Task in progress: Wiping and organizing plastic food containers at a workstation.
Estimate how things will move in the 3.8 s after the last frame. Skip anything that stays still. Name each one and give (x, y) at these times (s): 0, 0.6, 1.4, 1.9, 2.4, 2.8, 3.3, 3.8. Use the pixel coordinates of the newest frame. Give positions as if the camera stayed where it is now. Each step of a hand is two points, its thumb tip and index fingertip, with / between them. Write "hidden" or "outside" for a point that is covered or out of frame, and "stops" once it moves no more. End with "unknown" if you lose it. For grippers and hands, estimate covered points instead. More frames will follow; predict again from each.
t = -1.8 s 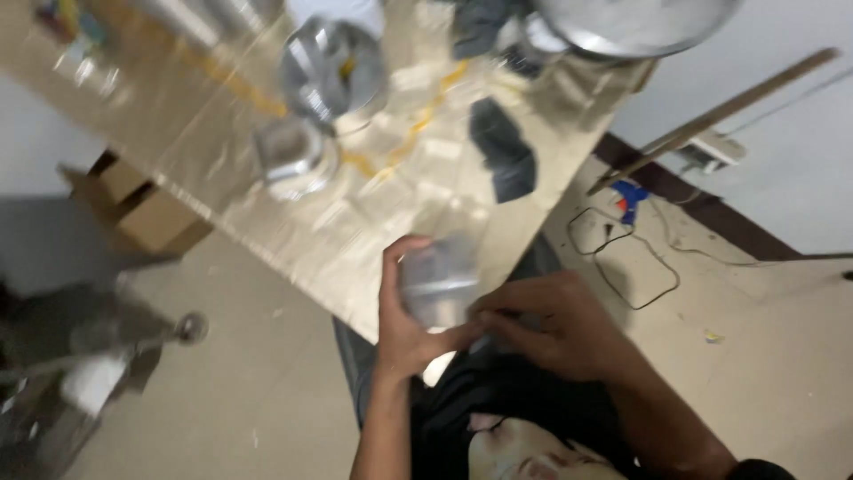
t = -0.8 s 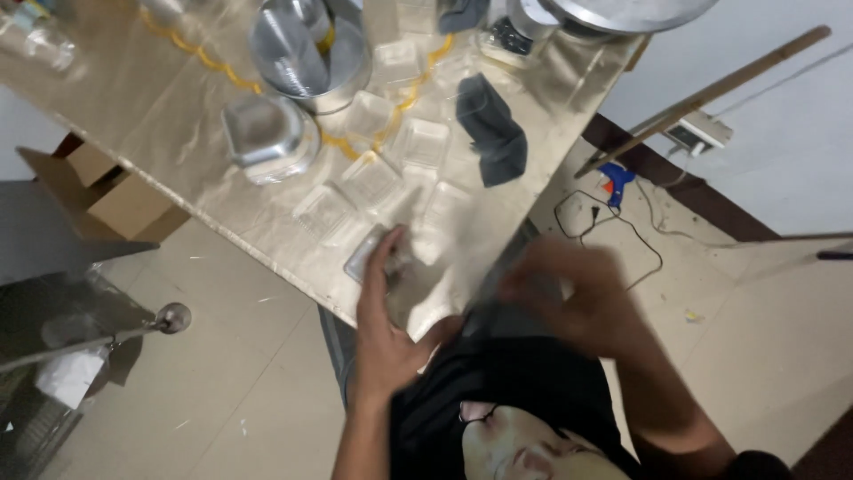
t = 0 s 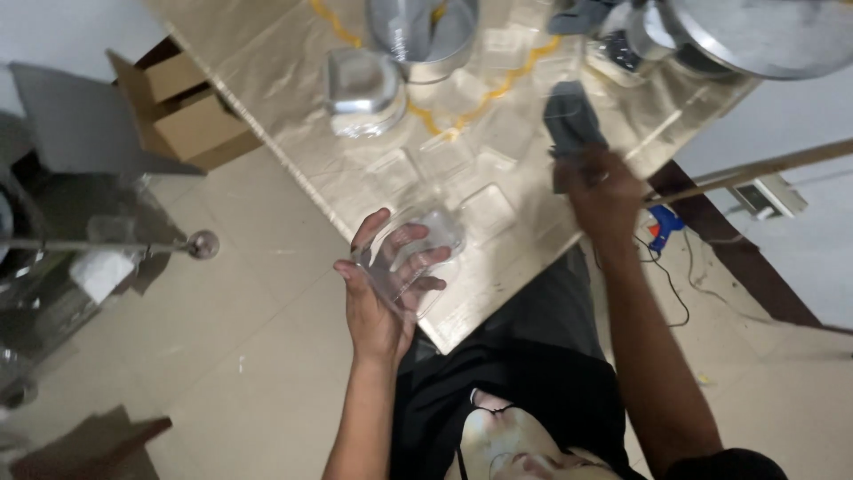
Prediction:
gray wiping cloth: (573, 131) (701, 103) (537, 256) (515, 296) (465, 287) (462, 370) (477, 332) (489, 303)
clear square plastic container: (400, 263) (399, 261) (525, 256) (510, 283) (450, 313) (448, 331) (452, 298) (486, 287)
left hand: (339, 264)/(382, 210) (315, 262)/(382, 199) (494, 242)/(525, 198) (495, 280)/(532, 239) (434, 277)/(451, 265) (452, 313)/(453, 284) (468, 294)/(457, 275) (505, 319)/(478, 261)
right hand: (556, 172)/(577, 155) (733, 110)/(727, 117) (525, 326)/(510, 278) (515, 363)/(493, 302) (469, 378)/(456, 324) (469, 382)/(453, 322) unknown

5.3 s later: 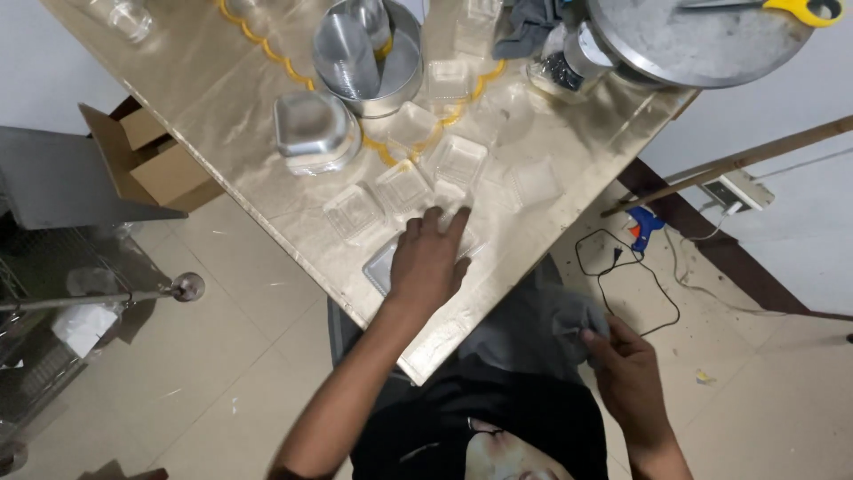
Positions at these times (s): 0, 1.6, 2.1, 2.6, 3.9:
gray wiping cloth: (576, 324) hidden hidden (444, 314) (524, 317)
clear square plastic container: (450, 220) (449, 312) (411, 354) (406, 346) (553, 177)
left hand: (460, 265)/(459, 210) (460, 321)/(450, 284) (427, 392)/(433, 327) (443, 367)/(398, 344) (578, 204)/(569, 150)

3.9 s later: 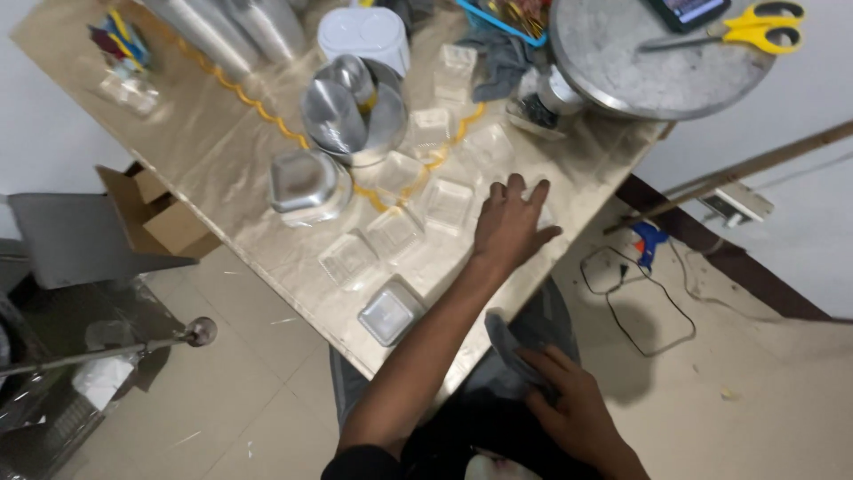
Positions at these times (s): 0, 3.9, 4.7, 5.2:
gray wiping cloth: (513, 349) (472, 353) (501, 362) (596, 415)
clear square plastic container: (528, 211) (515, 237) (515, 237) hidden
clear square plastic container: (446, 205) (474, 365) (492, 350) (519, 233)
left hand: (557, 234)/(542, 183) (467, 358)/(477, 338) (520, 368)/(501, 311) (527, 263)/(536, 217)
right hand: (533, 396)/(519, 351) (475, 439)/(464, 417) (466, 440)/(467, 420) (567, 418)/(586, 422)

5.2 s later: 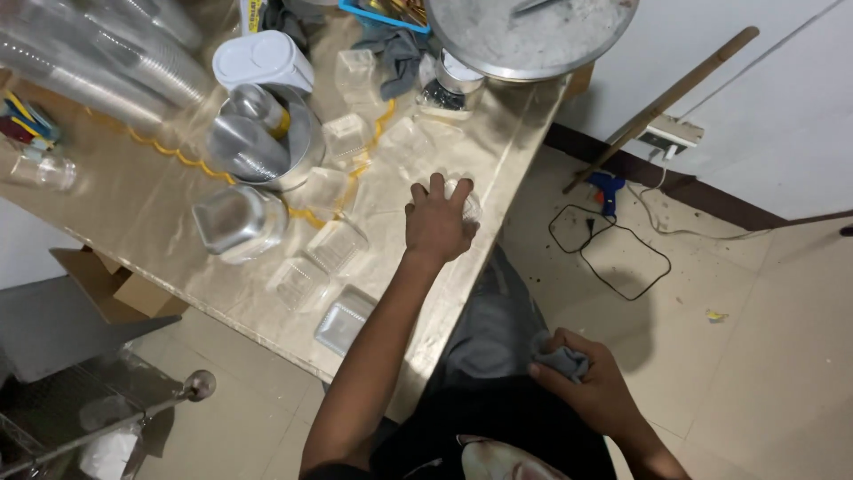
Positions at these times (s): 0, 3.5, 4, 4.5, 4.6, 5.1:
gray wiping cloth: (560, 359) hidden (425, 350) (451, 329) (450, 321) (498, 307)
clear square plastic container: (457, 203) (412, 239) stops
clear square plastic container: (337, 247) (401, 372) (359, 406) (355, 405) (356, 399) (394, 296)
left hand: (472, 230)/(469, 183) (402, 340)/(420, 336) (383, 362)/(380, 337) (416, 362)/(411, 327) (421, 366)/(408, 328) (489, 277)/(464, 241)

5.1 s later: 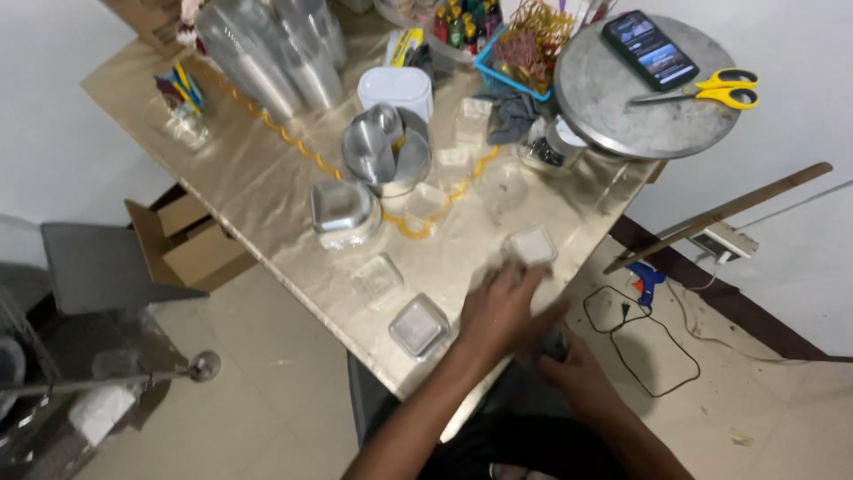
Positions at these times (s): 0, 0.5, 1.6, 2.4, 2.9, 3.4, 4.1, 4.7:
gray wiping cloth: (549, 347) (560, 399) (462, 373) (476, 370) (488, 368) (481, 403) (477, 404) (497, 413)
clear square plastic container: (513, 283) (522, 244) (510, 249) stops
clear square plastic container: (376, 277) (376, 277) (376, 277) (352, 273) (394, 336) (419, 375) (411, 361) (396, 375)
left hand: (565, 305)/(547, 270) (533, 269)/(540, 231) (426, 364)/(432, 338) (367, 297)/(358, 253) (421, 366)/(386, 299) (418, 420)/(400, 345) (417, 401)/(389, 335) (361, 374)/(388, 322)
right hand: (545, 370)/(539, 330) (559, 403)/(558, 392) (460, 355)/(453, 342) unknown

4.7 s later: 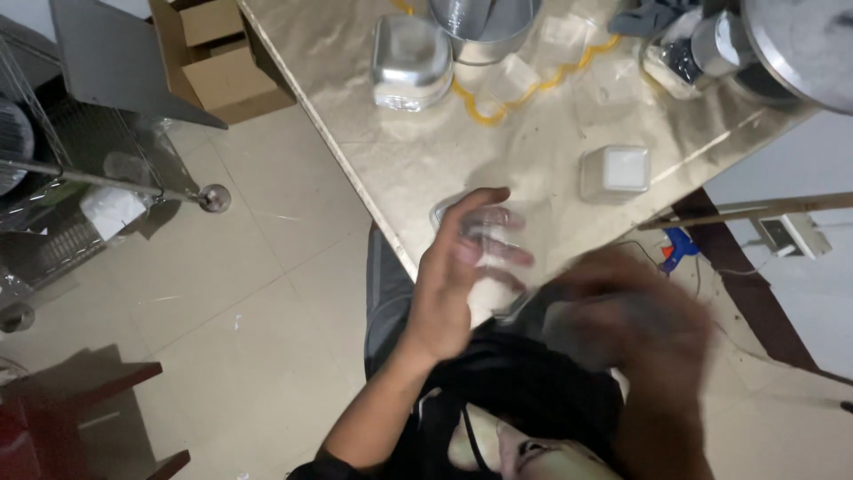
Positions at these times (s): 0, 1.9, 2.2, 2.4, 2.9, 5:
gray wiping cloth: (600, 331) hidden hidden hidden (676, 351) hidden
clear square plastic container: (504, 253) (485, 315) (536, 307) (583, 317) (680, 154) (590, 166)
clear square plastic container: (512, 77) (512, 77) (512, 77) (512, 77) (512, 77) (412, 222)
left hand: (467, 238)/(495, 193) (499, 331)/(500, 296) (556, 318)/(539, 273) (612, 341)/(599, 288) (699, 205)/(732, 138) (266, 198)/(351, 169)

